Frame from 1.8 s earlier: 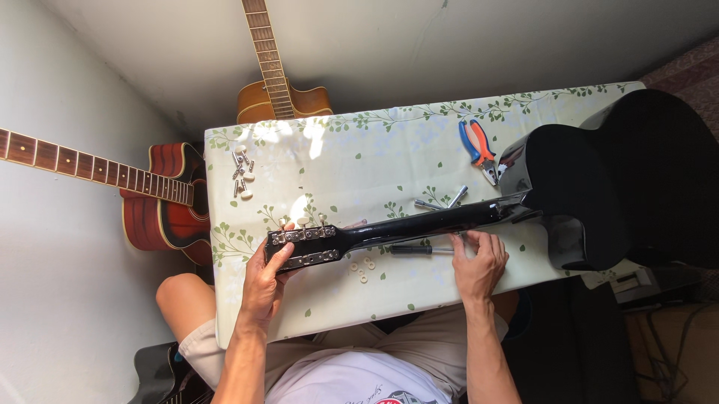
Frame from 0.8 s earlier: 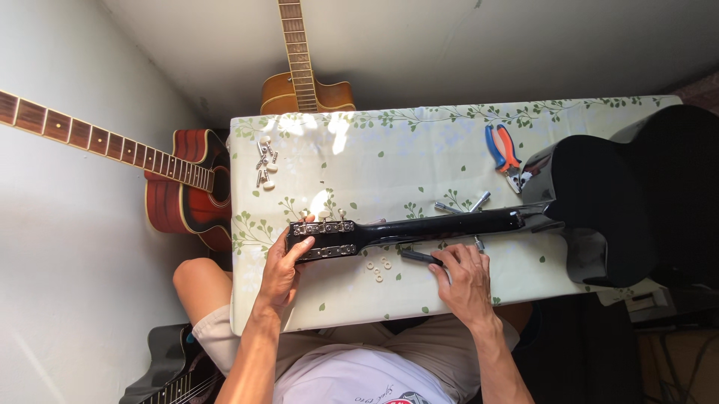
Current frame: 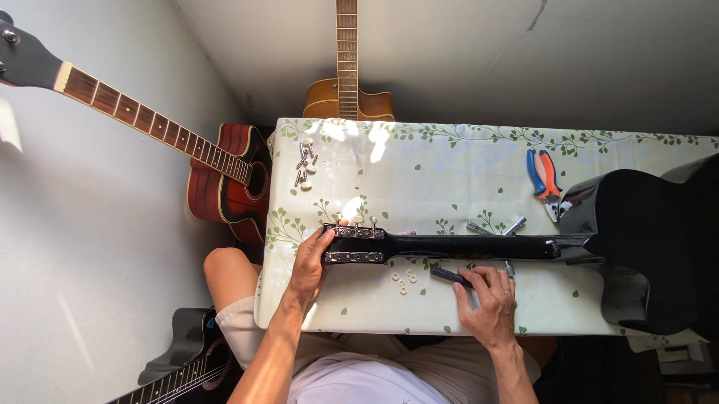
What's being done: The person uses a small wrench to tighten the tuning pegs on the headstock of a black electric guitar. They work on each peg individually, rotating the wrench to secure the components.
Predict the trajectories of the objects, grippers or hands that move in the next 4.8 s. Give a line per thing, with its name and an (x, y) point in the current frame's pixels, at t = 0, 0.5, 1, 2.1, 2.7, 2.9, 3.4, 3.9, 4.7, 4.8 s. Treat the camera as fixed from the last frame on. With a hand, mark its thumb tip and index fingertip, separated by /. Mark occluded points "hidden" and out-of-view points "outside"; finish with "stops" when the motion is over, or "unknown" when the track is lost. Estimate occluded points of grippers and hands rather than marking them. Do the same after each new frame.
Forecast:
black-handled screwdriver: (455, 277) (457, 277) (457, 279) (462, 269) (462, 269) (462, 269) (460, 272) (468, 271) (421, 245) (415, 249)
small screwdriver with clear red handle: (409, 233) (409, 233) (409, 233) (411, 234) (488, 187) (487, 189) stops
right hand: (457, 285)/(461, 273) (458, 285)/(462, 272) (456, 287)/(459, 274) (420, 232)/(413, 232) (497, 205)/(504, 202) (495, 207)/(501, 201) (464, 284)/(469, 268) (463, 286)/(464, 275) (436, 225)/(430, 220) (440, 218)/(434, 245)

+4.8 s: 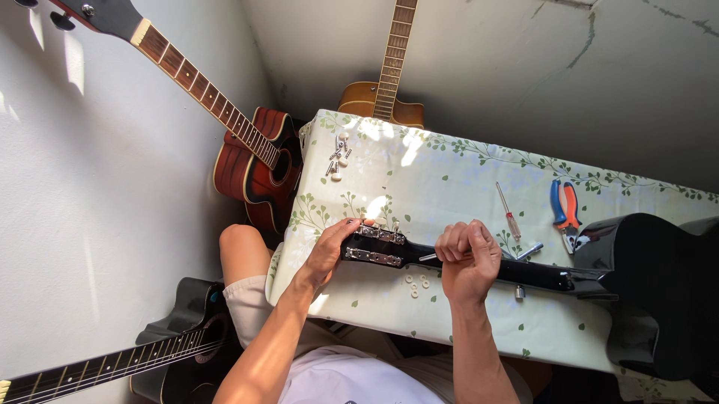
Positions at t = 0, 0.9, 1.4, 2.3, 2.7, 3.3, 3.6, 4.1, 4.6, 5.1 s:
black-handled screwdriver: (440, 255) (383, 227) (380, 228) (387, 231) stops
left hand: (357, 219)/(370, 223) (366, 234)/(368, 218) (368, 239)/(366, 221) (375, 236)/(369, 239) (372, 238)/(366, 243) (371, 236)/(365, 242) (372, 235)/(366, 242) (372, 238)/(365, 244) (368, 235)/(358, 239) (368, 238)/(361, 237)
right hand: (474, 226)/(463, 252) (422, 183)/(415, 227) (413, 188)/(410, 232) (404, 201)/(383, 233) (411, 199)/(402, 238) (408, 207)/(403, 212) (386, 219)/(401, 207) (393, 231)/(401, 216) (393, 222)/(400, 213) (394, 228)/(397, 217)

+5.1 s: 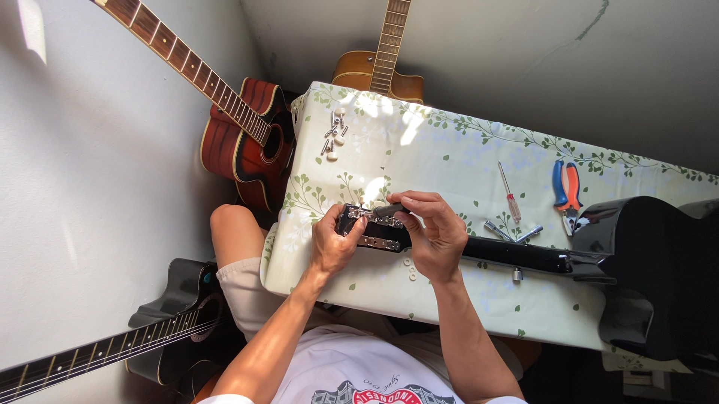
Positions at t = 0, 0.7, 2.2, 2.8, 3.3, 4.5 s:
left hand: (365, 220)/(357, 219) (363, 219)/(355, 218) (363, 218)/(354, 219) (352, 205)/(355, 218) (357, 217)/(352, 183) (364, 216)/(368, 209)

